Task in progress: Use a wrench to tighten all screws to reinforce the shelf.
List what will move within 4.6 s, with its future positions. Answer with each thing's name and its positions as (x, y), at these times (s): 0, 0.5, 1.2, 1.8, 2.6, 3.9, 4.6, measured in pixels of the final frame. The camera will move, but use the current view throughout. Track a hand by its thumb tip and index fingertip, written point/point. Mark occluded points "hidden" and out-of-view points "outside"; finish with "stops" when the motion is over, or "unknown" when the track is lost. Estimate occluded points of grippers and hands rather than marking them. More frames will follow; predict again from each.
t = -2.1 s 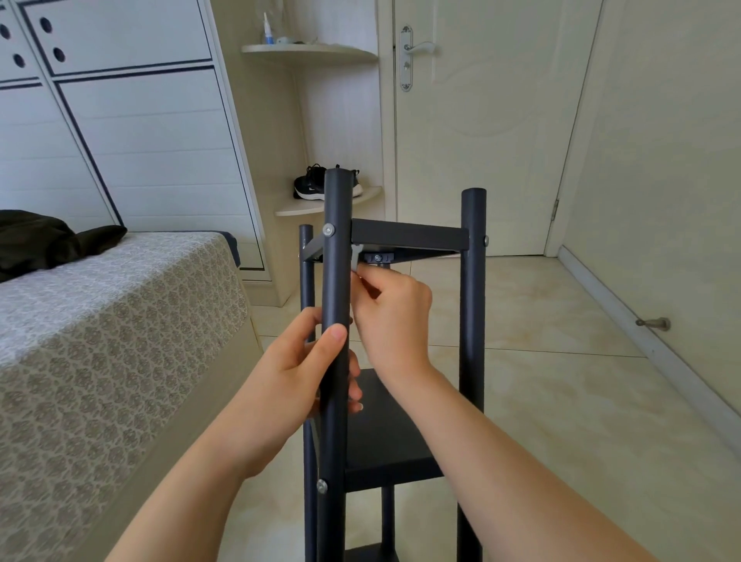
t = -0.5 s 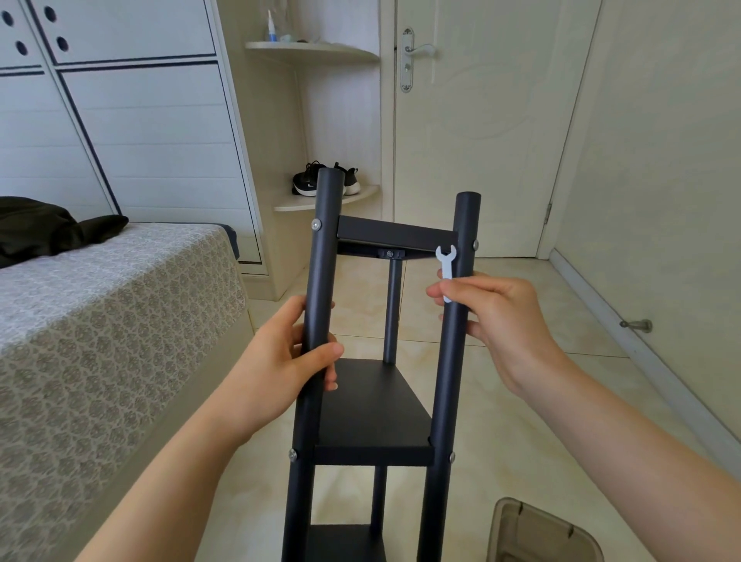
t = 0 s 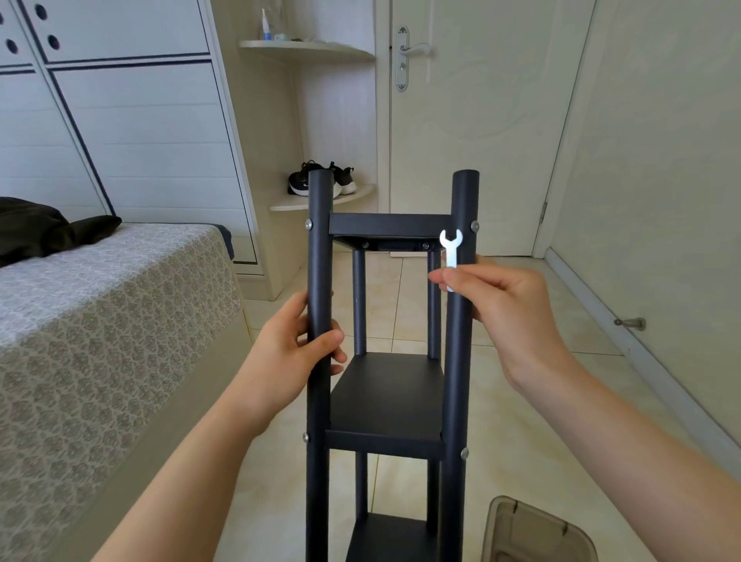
black three-tier metal shelf: (388, 402) (379, 401) (380, 399) (377, 398) (389, 403) (357, 403) (354, 407)
small silver wrench: (452, 260) (448, 259) (404, 263) (388, 255) (411, 266) (344, 254) (349, 254)
left hand: (339, 332)/(335, 296) (328, 324)/(327, 299) (379, 319)/(388, 312) (386, 324)/(391, 323) (360, 317)/(368, 311) (324, 327)/(328, 321) (322, 333)/(330, 324)
right hand: (440, 270)/(429, 268) (441, 275)/(429, 273) (398, 277)/(384, 270) (383, 272)/(368, 269) (405, 277)/(391, 278) (340, 261)/(343, 295) (332, 261)/(322, 275)

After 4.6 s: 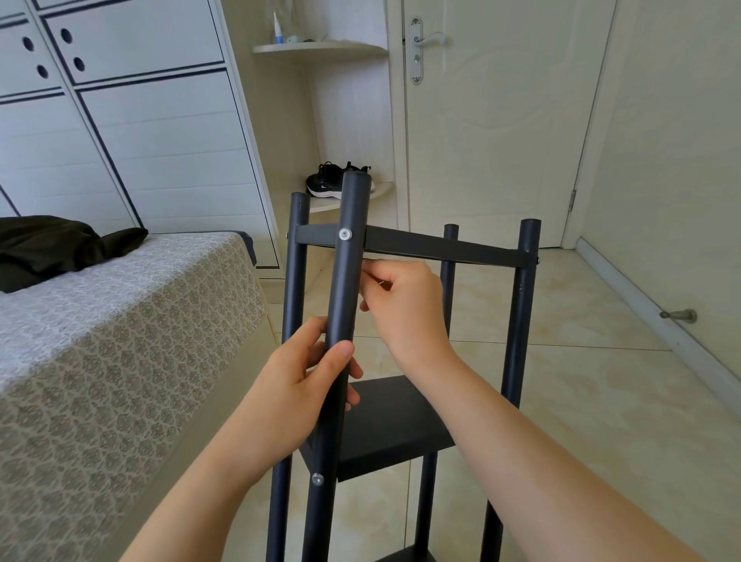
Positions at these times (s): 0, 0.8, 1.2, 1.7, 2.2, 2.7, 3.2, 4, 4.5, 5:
black three-tier metal shelf: (388, 424) (395, 420) (401, 421) (399, 421) (393, 420) (404, 421) (404, 420) (394, 421) (399, 417) (412, 415)
small silver wrench: (374, 258) (380, 258) (382, 259) (371, 258) (364, 253) (380, 268) (381, 261) (380, 263) (380, 264) (424, 264)
left hand: (349, 345)/(358, 334) (353, 340)/(362, 327) (352, 341)/(360, 333) (347, 339)/(356, 335) (343, 337)/(351, 335) (353, 339)/(362, 328) (352, 341)/(360, 333) (347, 342)/(358, 334) (354, 335)/(366, 325) (382, 332)/(382, 314)
right hand: (356, 266)/(346, 281) (377, 264)/(369, 291) (377, 268)/(366, 292) (365, 263)/(356, 282) (360, 258)/(352, 284) (378, 278)/(375, 306) (377, 269)/(369, 296) (367, 256)/(357, 271) (376, 274)/(369, 293) (423, 275)/(405, 281)

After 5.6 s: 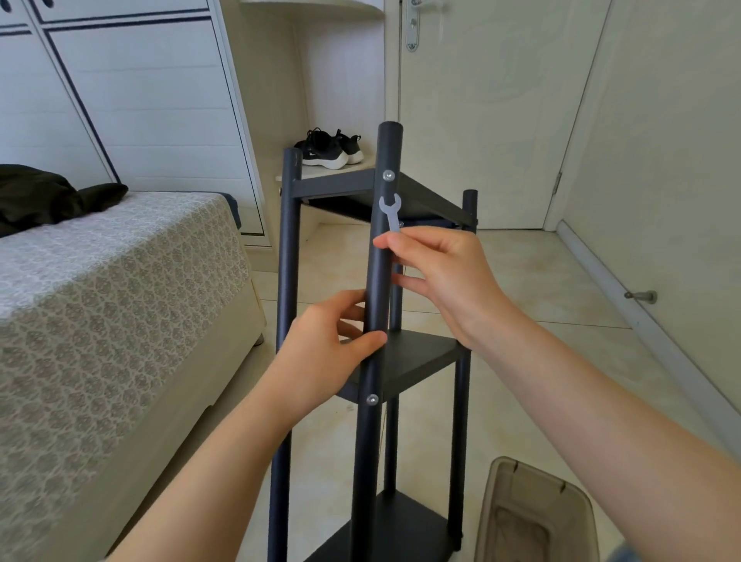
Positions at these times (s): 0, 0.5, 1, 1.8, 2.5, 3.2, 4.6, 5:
black three-tier metal shelf: (388, 359) (371, 367) (378, 365) (377, 358) (363, 351) (360, 338) (362, 333) (362, 332)
small silver wrench: (393, 220) (376, 225) (382, 224) (397, 267) (405, 377) (355, 370) (338, 343) (334, 338)
left hand: (381, 329)/(374, 283) (387, 368)/(364, 306) (381, 379)/(357, 322) (379, 412)/(369, 390) (371, 393)/(347, 368) (337, 375)/(314, 345) (331, 365)/(308, 336) (328, 364)/(307, 334)
right hand: (387, 240)/(374, 242) (371, 247)/(361, 246) (379, 244)/(368, 240) (393, 280)/(383, 277) (402, 387)/(390, 393) (355, 374)/(343, 381) (337, 350)/(334, 369) (336, 342)/(332, 362)

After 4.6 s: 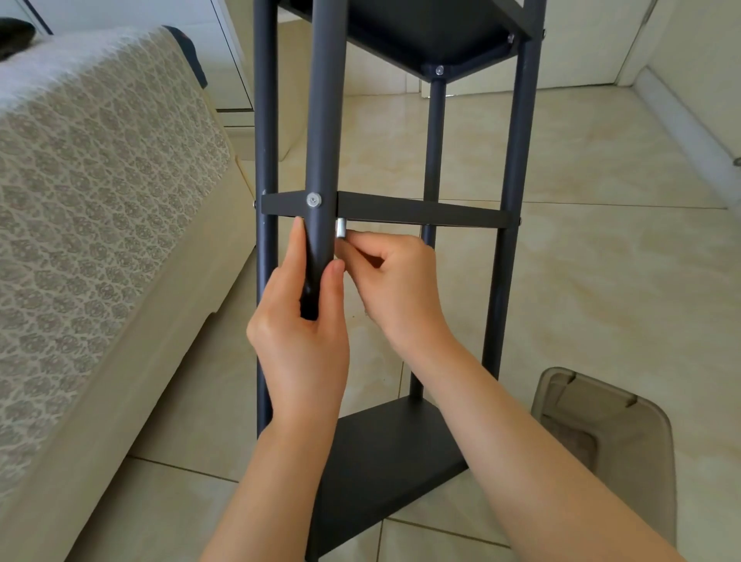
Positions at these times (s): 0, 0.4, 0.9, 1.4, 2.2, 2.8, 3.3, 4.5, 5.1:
black three-tier metal shelf: (376, 209) (376, 208) (375, 210) (366, 213) (367, 216) (371, 218) (372, 219) (377, 220) (388, 221)
small silver wrench: (340, 229) (336, 223) (343, 241) (333, 236) (322, 235) (340, 250) (344, 252) (337, 237) (346, 238)
left hand: (328, 262)/(289, 217) (324, 261)/(287, 214) (322, 262)/(283, 216) (315, 260)/(274, 216) (307, 266)/(272, 220) (317, 268)/(276, 222) (326, 274)/(286, 227) (321, 276)/(289, 228) (326, 275)/(294, 226)
right hand: (339, 239)/(338, 268) (338, 228)/(336, 258) (343, 253)/(336, 270) (338, 248)/(327, 269) (319, 243)/(320, 261) (330, 262)/(325, 269) (342, 265)/(347, 301) (331, 244)/(323, 266) (340, 246)/(331, 262)

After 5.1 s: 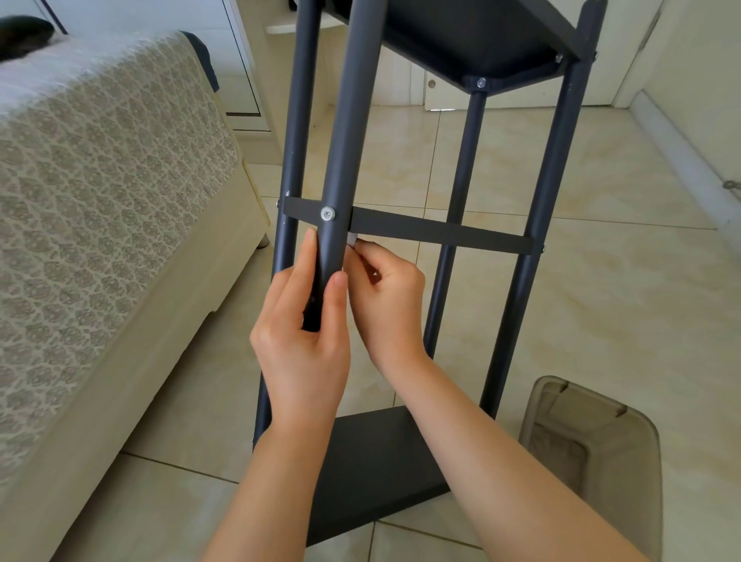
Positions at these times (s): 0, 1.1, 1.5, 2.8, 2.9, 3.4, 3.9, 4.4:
black three-tier metal shelf: (396, 225) (410, 241) (410, 244) (360, 253) (357, 253) (374, 250) (413, 252) (426, 260)
small silver wrench: (352, 240) (552, 214) (553, 185) (481, 155) (476, 149) (399, 132) (373, 109) (372, 105)
left hand: (334, 274)/(305, 226) (343, 303)/(300, 254) (312, 292)/(285, 274) (276, 298)/(242, 249) (282, 301)/(232, 244) (341, 283)/(348, 272) (427, 309)/(410, 288) (405, 316)/(372, 281)
right hand: (346, 248)/(337, 263) (535, 225)/(528, 225) (535, 203)/(525, 203) (464, 182)/(450, 186) (456, 179)/(444, 184) (384, 163)/(366, 168) (359, 137)/(340, 127) (363, 136)/(338, 135)

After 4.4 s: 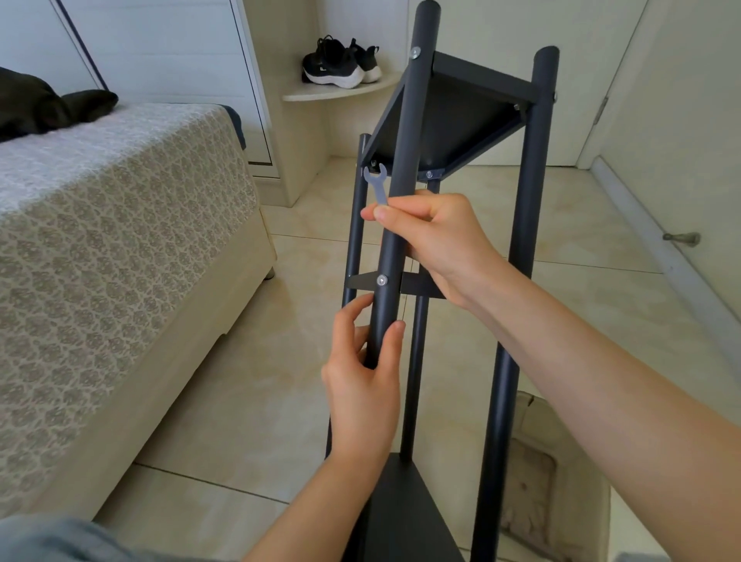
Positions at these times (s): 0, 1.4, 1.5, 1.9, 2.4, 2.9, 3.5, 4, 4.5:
black three-tier metal shelf: (411, 285) (425, 277) (423, 278) (419, 278) (424, 278) (431, 282) (422, 281) (424, 281) (430, 284)
small silver wrench: (380, 192) (422, 304) (413, 299) (402, 292) (401, 291) (396, 293) (382, 288) (399, 304) (407, 298)
left hand: (397, 323)/(377, 298) (385, 309)/(362, 268) (381, 308)/(358, 267) (379, 309)/(357, 269) (384, 314)/(361, 272) (385, 316)/(370, 273) (369, 314)/(358, 272) (376, 315)/(362, 273) (384, 318)/(367, 275)
right hand: (373, 209)/(358, 208) (419, 313)/(407, 325) (411, 310)/(399, 321) (402, 301)/(391, 317) (400, 298)/(403, 329) (393, 300)/(386, 313) (379, 293)/(374, 302) (399, 312)/(390, 333) (407, 309)/(408, 337)

